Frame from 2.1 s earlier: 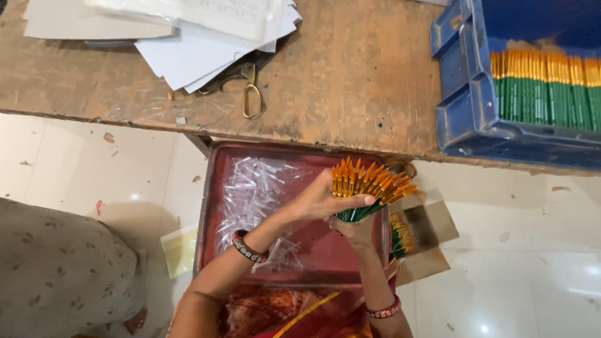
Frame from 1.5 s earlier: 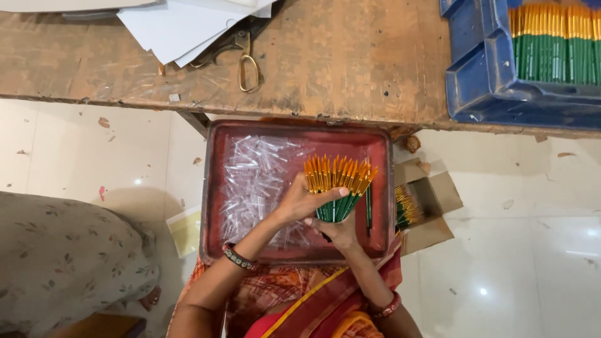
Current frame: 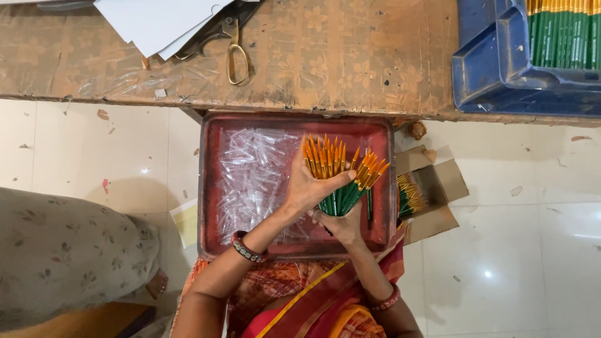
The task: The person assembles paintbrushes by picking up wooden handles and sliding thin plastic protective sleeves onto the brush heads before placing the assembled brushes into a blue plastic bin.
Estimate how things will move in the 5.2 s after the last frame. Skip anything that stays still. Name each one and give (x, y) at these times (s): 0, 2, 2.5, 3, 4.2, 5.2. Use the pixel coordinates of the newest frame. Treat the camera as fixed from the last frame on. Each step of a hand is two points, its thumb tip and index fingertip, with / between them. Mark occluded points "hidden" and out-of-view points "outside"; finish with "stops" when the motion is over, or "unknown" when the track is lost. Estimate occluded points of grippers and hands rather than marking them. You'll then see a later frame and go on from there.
bunch of green paintbrushes with orange bristles: (342, 180) hidden hidden hidden (425, 210) (414, 212)
green paintbrush: hidden hidden hidden (324, 314) (375, 180) (363, 161)
green paintbrush: hidden hidden hidden hidden (398, 192) (367, 199)
left hand: (352, 172)/(331, 148) (290, 303)/(297, 281) outside/(264, 306) (356, 225)/(360, 210) (366, 150)/(372, 145) (353, 149)/(364, 147)

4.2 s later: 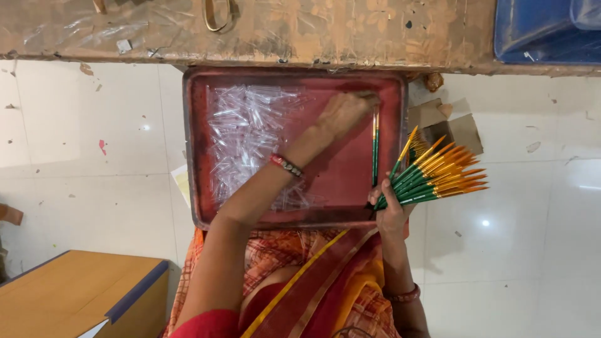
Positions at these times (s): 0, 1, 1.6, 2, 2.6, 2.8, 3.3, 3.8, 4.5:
bunch of green paintbrushes with orange bristles: (430, 178) (418, 182) (394, 166) (405, 166) (411, 149) (409, 150) (400, 154) (367, 158) (406, 159)
green paintbrush: (376, 146) (361, 131) (361, 131) (361, 131) (361, 131) (361, 131) hidden hidden hidden
green paintbrush: (401, 158) (366, 166) (352, 149) (366, 154) (364, 133) (364, 133) hidden hidden hidden
clear plastic sleeve: hidden (353, 100) (346, 110) (366, 123) (365, 113) (365, 113) hidden hidden hidden
left hand: (367, 109)/(375, 102) (351, 111)/(365, 108) (354, 120)/(349, 123) (363, 145)/(371, 141) (374, 201)/(375, 197) (385, 291)/(383, 285) (369, 296)/(364, 284) (407, 283)/(404, 279) (366, 212)/(362, 215)
right hand: (385, 183)/(389, 177) (364, 187)/(368, 175) (360, 169)/(368, 172) (361, 175)/(368, 172) (376, 173)/(371, 169) (371, 165)/(375, 165) (360, 170)/(367, 168) (340, 187)/(343, 185) (365, 172)/(374, 160)

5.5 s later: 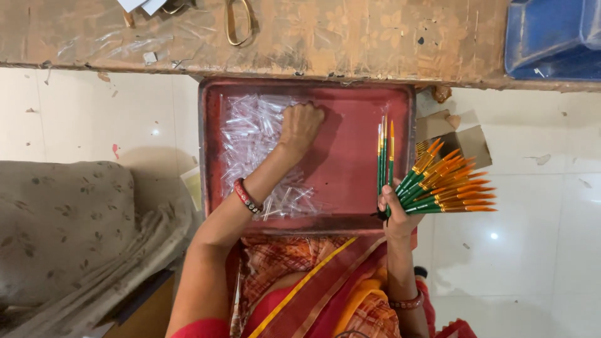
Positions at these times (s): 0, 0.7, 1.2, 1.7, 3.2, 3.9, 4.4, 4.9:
bunch of green paintbrushes with orange bristles: (437, 188) (422, 196) (391, 180) (427, 192) (409, 164) (410, 185) (368, 171) (415, 185)
green paintbrush: (391, 164) (370, 174) (364, 160) hidden hidden hidden hidden hidden
green paintbrush: hidden hidden hidden hidden (374, 159) (363, 173) hidden hidden
few clear plastic sleeves: hidden (353, 119) (353, 121) (358, 119) hidden (345, 116) (351, 133) (358, 125)
left hand: (313, 117)/(312, 120) (345, 105)/(356, 103) (359, 133)/(358, 127) (354, 121)/(369, 118) (298, 127)/(298, 128) (341, 115)/(356, 108) (352, 143)/(354, 135) (353, 117)/(366, 111)
right hand: (389, 188)/(400, 181) (369, 201)/(376, 189) (372, 183)/(385, 176) (375, 195)/(388, 187) (370, 176)/(376, 171) (360, 195)/(365, 185) (363, 182)/(372, 179) (370, 193)/(375, 184)

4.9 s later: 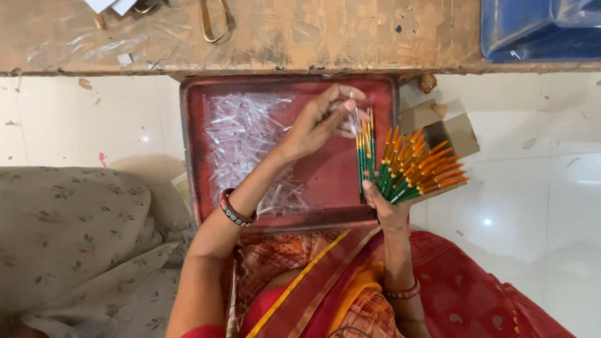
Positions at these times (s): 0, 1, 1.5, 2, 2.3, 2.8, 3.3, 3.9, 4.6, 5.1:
bunch of green paintbrushes with orange bristles: (413, 171) (409, 154) (414, 179) (342, 174) (366, 166) (355, 164) (408, 155) (415, 156) (409, 172) (419, 161)
few clear plastic sleeves: hidden hidden hidden hidden hidden hidden hidden hidden (352, 114) (353, 129)
left hand: (349, 104)/(361, 98) (354, 113)/(351, 110) (349, 93)/(351, 94) (339, 134)/(343, 129) (344, 143)/(349, 130) (309, 144)/(313, 138) (321, 200)/(321, 202) (309, 145)/(313, 139) (351, 121)/(361, 118) (359, 143)/(357, 138)
right hand: (369, 182)/(374, 172) (376, 168)/(379, 162) (368, 185)/(372, 177) (355, 194)/(363, 179) (350, 191)/(352, 193) (335, 187)/(334, 190) (371, 171)/(372, 172) (373, 167)/(376, 159) (360, 180)/(363, 173) (384, 168)/(392, 167)

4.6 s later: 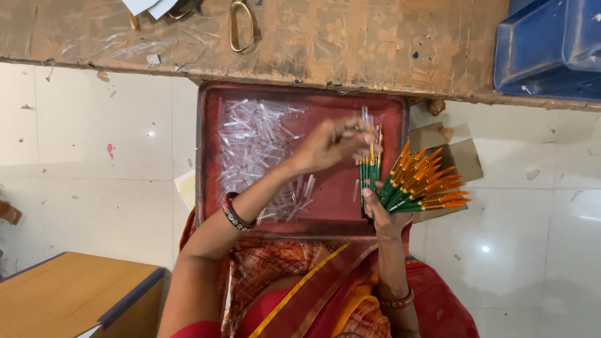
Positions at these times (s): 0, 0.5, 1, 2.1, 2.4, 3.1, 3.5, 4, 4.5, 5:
bunch of green paintbrushes with orange bristles: (416, 186) (427, 176) (428, 195) (424, 181) (425, 188) (420, 162) (428, 183) (431, 190) (382, 160) (427, 172)
few clear plastic sleeves: (366, 124) (363, 139) (369, 114) (373, 131) (368, 124) (370, 118) (371, 115) (370, 112) (366, 125) (362, 136)
left hand: (364, 131)/(374, 129) (368, 154)/(366, 149) (366, 125)/(381, 121) (368, 135)/(379, 129) (370, 135)/(378, 136) (349, 126)/(351, 121) (369, 125)/(381, 122) (370, 122)/(380, 122) (359, 171)/(358, 169) (364, 145)/(369, 136)
right hand: (367, 190)/(371, 183) (392, 180)/(400, 180) (378, 199)/(382, 191) (378, 192)/(383, 185) (375, 196)/(380, 189) (392, 173)/(401, 173) (377, 190)/(383, 183) (377, 192)/(385, 186) (385, 178)/(392, 175) (382, 184)/(382, 177)

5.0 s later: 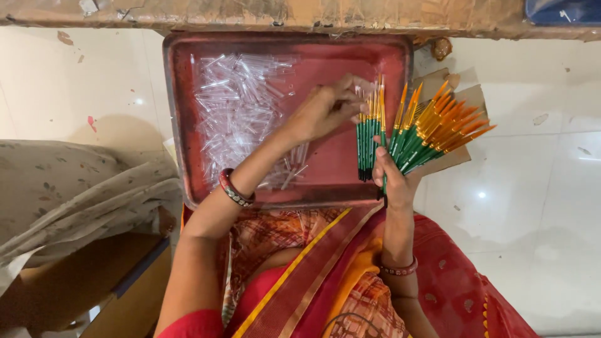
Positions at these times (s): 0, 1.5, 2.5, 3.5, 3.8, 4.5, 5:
bunch of green paintbrushes with orange bristles: (432, 133) (431, 123) (413, 152) (423, 141) (426, 152) (424, 132) (414, 149)
few clear plastic sleeves: hidden hidden (352, 80) (361, 92) (358, 84) (365, 102) (358, 80)
left hand: (363, 106)/(368, 95) (320, 153)/(315, 156) (343, 93)/(356, 86) (358, 97)/(369, 91) (354, 89)/(370, 83) (365, 109)/(368, 103) (355, 83)/(370, 82)
right hand: (382, 149)/(382, 141) (383, 138)/(389, 129) (363, 160)/(367, 154) (378, 149)/(383, 148) (375, 157)/(381, 154) (386, 145)/(389, 136) (369, 162)/(373, 155)

